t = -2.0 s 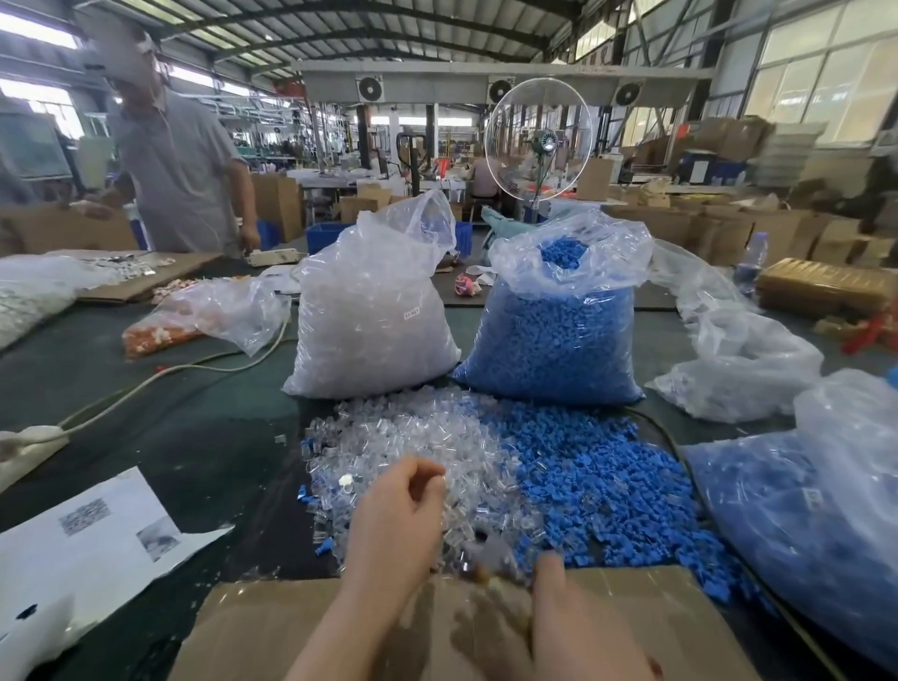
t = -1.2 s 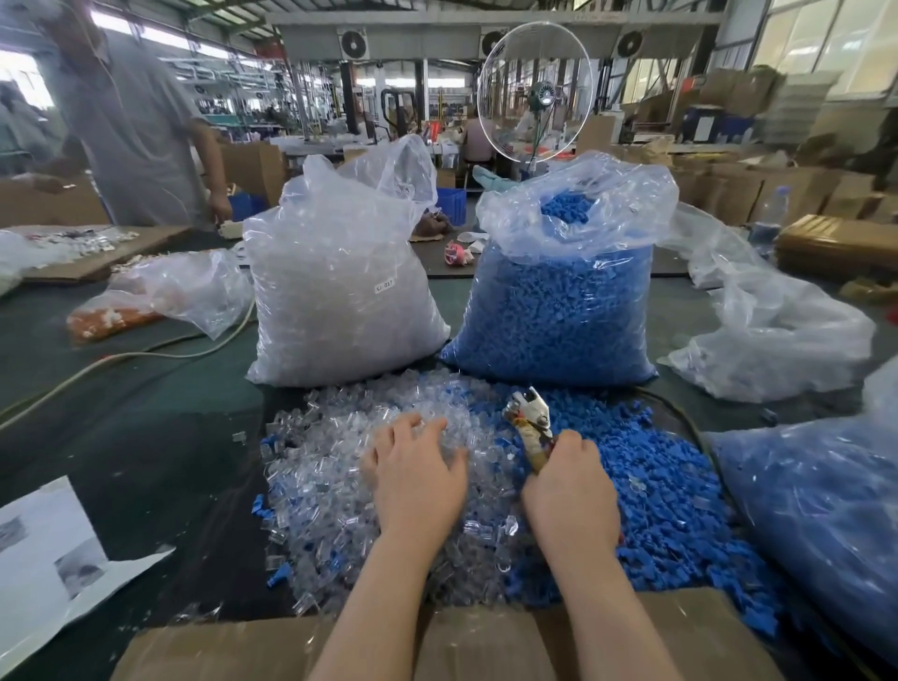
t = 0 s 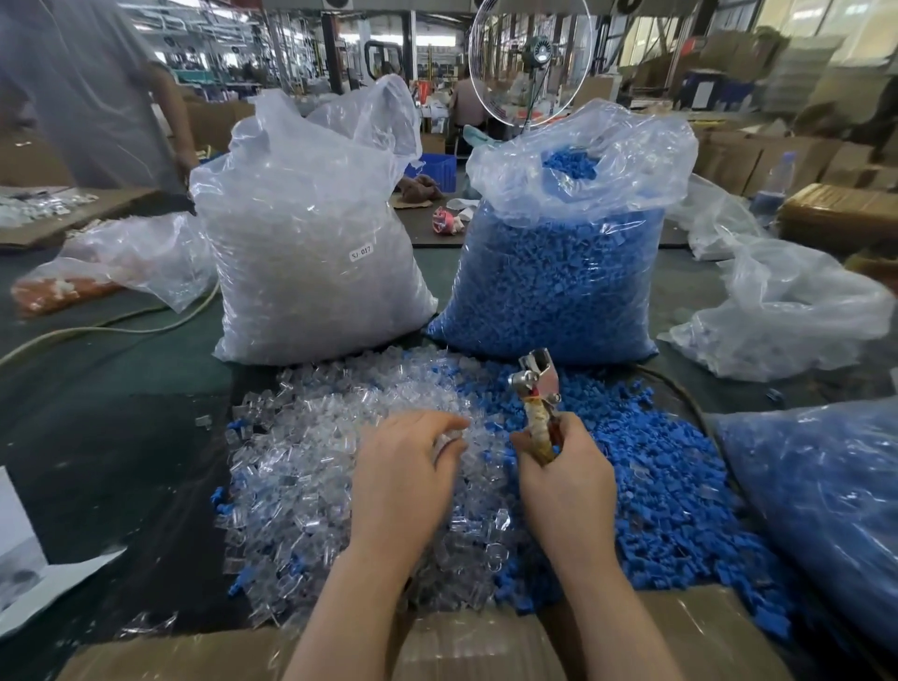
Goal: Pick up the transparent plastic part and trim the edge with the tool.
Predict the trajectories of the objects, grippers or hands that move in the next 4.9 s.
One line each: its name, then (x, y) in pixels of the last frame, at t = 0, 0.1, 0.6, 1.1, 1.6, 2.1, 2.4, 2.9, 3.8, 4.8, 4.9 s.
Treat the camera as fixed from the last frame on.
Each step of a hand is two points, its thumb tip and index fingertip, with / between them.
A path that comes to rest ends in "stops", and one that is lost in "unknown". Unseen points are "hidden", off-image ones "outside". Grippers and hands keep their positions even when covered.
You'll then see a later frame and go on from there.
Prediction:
metal pliers with taped yellow handle: (539, 407) (538, 402) (528, 406) (553, 404) (568, 402) (577, 402) (572, 402) (570, 401) (563, 405) (544, 399) (540, 399)
small transparent plastic part: (449, 438) (464, 439) (484, 429) (483, 417) (476, 419) (479, 425) (483, 422) (492, 419) (506, 417) (496, 415) (494, 415)
left hand: (463, 435)/(467, 413) (483, 436)/(486, 416) (486, 434)/(499, 416) (484, 425)/(485, 408) (473, 417)/(481, 395) (471, 433)/(494, 411) (477, 424)/(488, 407) (491, 424)/(491, 414) (513, 425)/(507, 411) (498, 427)/(497, 412) (498, 426)/(495, 412)
right hand: (513, 429)/(530, 439) (506, 426)/(522, 440) (492, 434)/(496, 437) (506, 431)/(514, 427) (510, 425)/(518, 421) (511, 423)/(521, 425) (515, 421)/(515, 427) (516, 421)/(521, 424) (518, 421)/(521, 428) (508, 423)/(509, 431) (506, 421)/(507, 424)

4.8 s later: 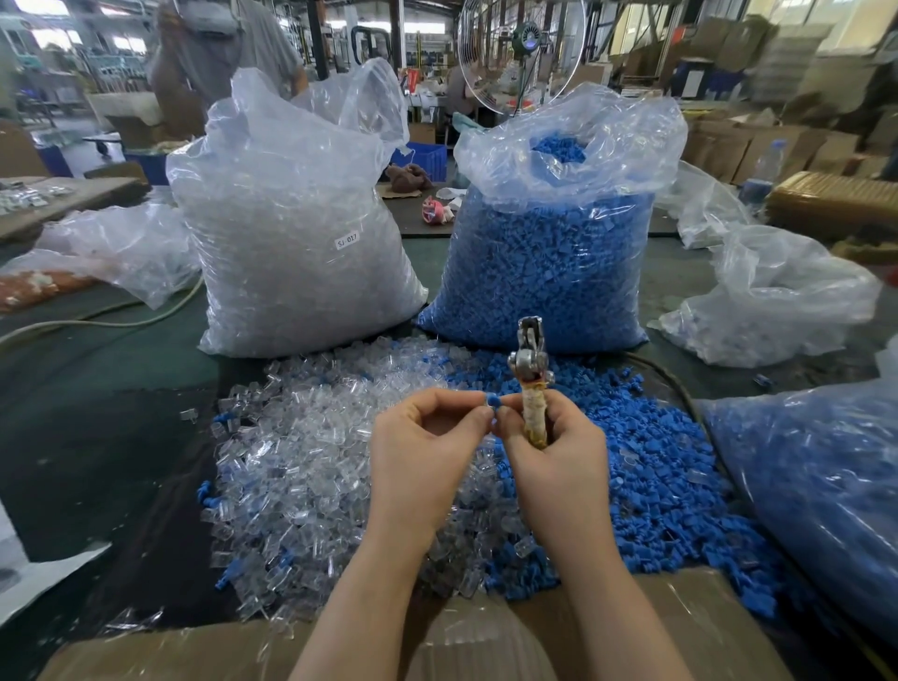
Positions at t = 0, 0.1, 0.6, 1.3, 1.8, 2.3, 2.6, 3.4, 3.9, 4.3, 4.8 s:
metal pliers with taped yellow handle: (533, 386) (530, 386) (538, 385) (523, 387) (527, 384) (520, 387) (519, 394) (493, 427) (492, 428) (490, 427) (507, 413)
small transparent plastic part: (485, 403) (483, 403) (484, 411) (481, 404) (477, 402) (478, 404) (461, 396) (450, 396) (453, 394) (452, 392) (437, 393)
small blue plastic insert: (494, 400) (492, 400) (498, 400) (488, 403) (484, 398) (485, 402) (466, 390) (453, 389) (455, 387) (456, 388) (443, 383)
left hand: (488, 415)/(487, 400) (488, 413)/(484, 400) (476, 425)/(487, 400) (483, 407)/(479, 401) (476, 404)/(474, 397) (479, 409)/(478, 402) (461, 402)/(462, 393) (444, 396)/(449, 389) (446, 396)/(451, 389) (446, 395)/(448, 389) (429, 398)/(433, 387)
right hand: (498, 410)/(498, 418) (495, 409)/(496, 412) (504, 404)/(506, 420) (491, 411)/(495, 424) (495, 408)/(497, 424) (486, 408)/(492, 422) (487, 418)/(494, 432) (470, 467)/(478, 466) (481, 476)/(479, 471) (479, 475)/(475, 469) (493, 451)/(495, 454)

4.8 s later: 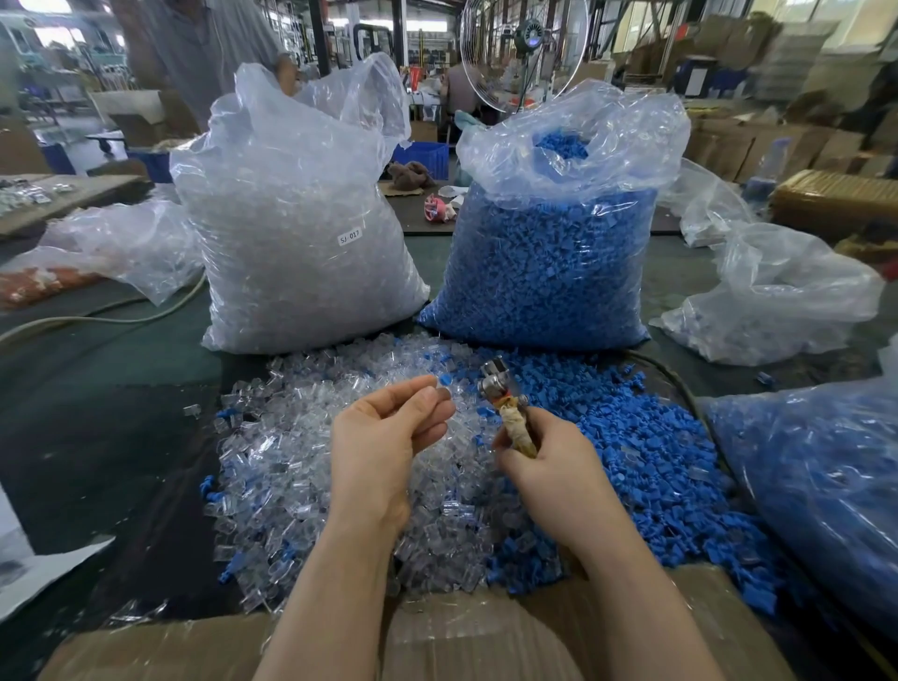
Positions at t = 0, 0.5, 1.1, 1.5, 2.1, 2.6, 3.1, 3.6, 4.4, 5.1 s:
metal pliers with taped yellow handle: (509, 409) (520, 417) (536, 388) (541, 382) (539, 382) (544, 404) (508, 421) (496, 431) (550, 417) (549, 424)
small transparent plastic part: (439, 389) (438, 395) (483, 407) (486, 405) (484, 400) (383, 390) hidden hidden hidden (85, 529)
small blue plastic insert: (445, 379) (446, 387) (494, 405) (497, 401) (496, 403) (386, 384) hidden hidden hidden (98, 523)
left hand: (431, 394)/(435, 382) (439, 396)/(425, 379) (486, 417)/(482, 393) (495, 424)/(491, 396) (499, 415)/(490, 399) (389, 395)/(377, 389) (470, 439)/(470, 431) (483, 405)/(465, 432) (181, 469)/(161, 451) (391, 424)/(372, 394)
right hand: (495, 447)/(497, 450) (520, 444)/(531, 454) (488, 412)/(489, 402) (489, 410)/(495, 403) (484, 406)/(494, 404) (527, 428)/(545, 427) (511, 448)/(529, 441) (494, 466)/(494, 405) (558, 455)/(577, 446) (563, 461)/(580, 446)

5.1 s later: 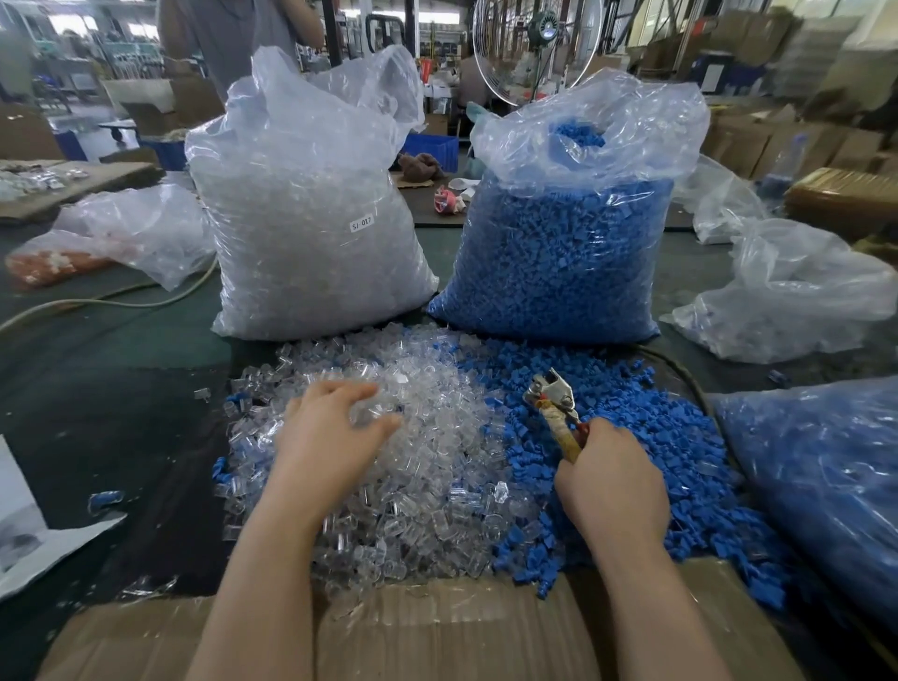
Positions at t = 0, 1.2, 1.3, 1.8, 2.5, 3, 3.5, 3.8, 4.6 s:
metal pliers with taped yellow handle: (557, 416) (551, 375) (552, 372) (565, 366) (544, 367) (551, 364) (543, 363) (534, 363) (544, 360)
small transparent plastic part: hidden (432, 384) (446, 383) (469, 388) (470, 372) (489, 383) (501, 393) (494, 391) (480, 379)
small blue plastic insert: hidden hidden hidden hidden hidden (507, 395) (507, 396) (502, 390) (486, 375)
left hand: (400, 411)/(381, 381) (440, 388)/(438, 383) (450, 389)/(450, 379) (477, 392)/(474, 375) (467, 374)/(474, 369) (493, 391)/(493, 378) (504, 399)/(510, 383) (495, 398)/(501, 388) (480, 385)/(478, 380)
right hand: (571, 453)/(588, 438) (518, 414)/(527, 423) (515, 412)/(517, 415) (516, 399)/(515, 398) (504, 398)/(508, 405) (511, 393)/(519, 406) (511, 396)/(515, 407) (506, 399)/(506, 410) (508, 390)/(504, 407)

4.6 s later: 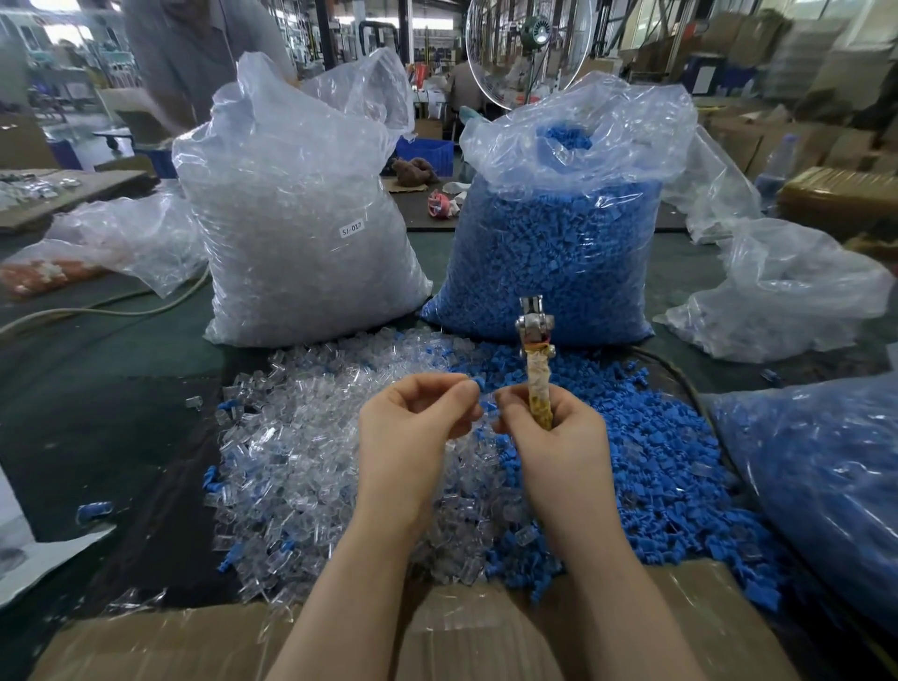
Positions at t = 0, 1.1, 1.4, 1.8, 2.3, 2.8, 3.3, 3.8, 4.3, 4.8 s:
metal pliers with taped yellow handle: (537, 362) (528, 361) (527, 371) (502, 392) (526, 366) (528, 366) (507, 392) (490, 408) stops
small transparent plastic part: (473, 383) (483, 387) (460, 375) (447, 370) (483, 392) (487, 393) (448, 373) stops
small blue plastic insert: (478, 379) (490, 385) (464, 369) (452, 366) (489, 390) (493, 391) (453, 369) stops
left hand: (473, 389)/(471, 384) (485, 393)/(487, 384) (462, 377)/(459, 374) (447, 371)/(447, 371) (482, 399)/(482, 392) (486, 400)/(489, 392) (448, 372)/(449, 368) (441, 373)/(441, 369) stops
right hand: (501, 393)/(498, 411) (495, 392)/(496, 415) (494, 409)/(497, 425) (471, 436)/(476, 444) (492, 396)/(499, 418) (495, 397)/(497, 415) (479, 437)/(494, 443) (468, 461)/(483, 461) (469, 466)/(484, 460) (481, 473)/(472, 463)

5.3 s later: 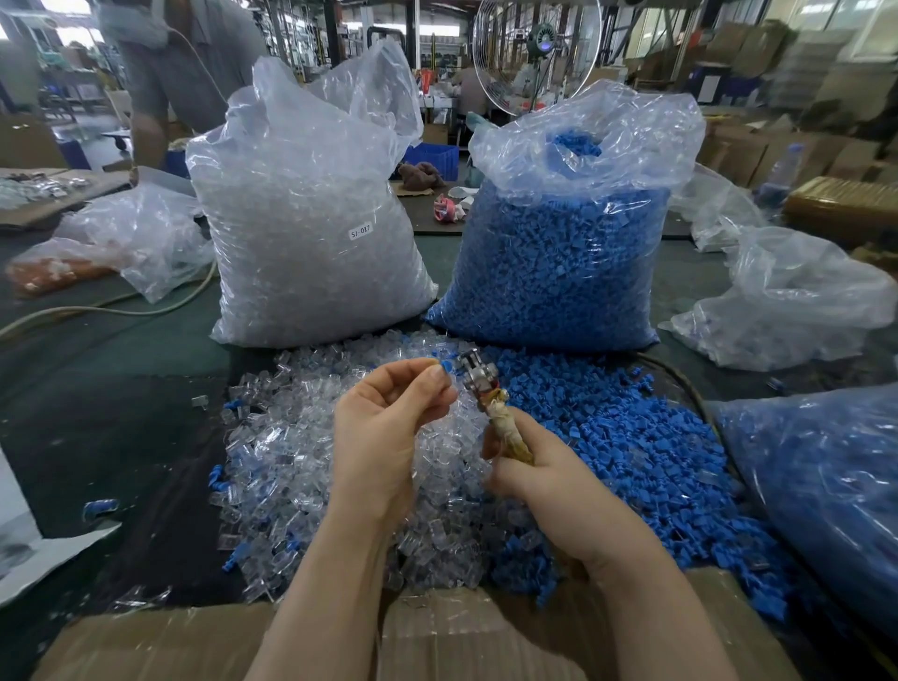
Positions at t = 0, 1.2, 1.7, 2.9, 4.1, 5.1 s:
metal pliers with taped yellow handle: (495, 407) (491, 411) (486, 409) (490, 410) (537, 417) (562, 401)
small transparent plastic part: (445, 369) (453, 371) (445, 368) (450, 372) (148, 476) (156, 480)
small blue plastic insert: (449, 365) (457, 366) (449, 361) (455, 363) (144, 472) (146, 476)
left hand: (443, 372)/(443, 366) (450, 372)/(456, 370) (441, 368)/(441, 362) (442, 372)/(445, 367) (244, 401)/(242, 381) (424, 389)/(419, 388)
right hand: (485, 479)/(471, 452) (485, 478)/(472, 468) (480, 478)/(459, 449) (484, 474)/(485, 464) (537, 454)/(556, 449) (548, 427)/(566, 434)

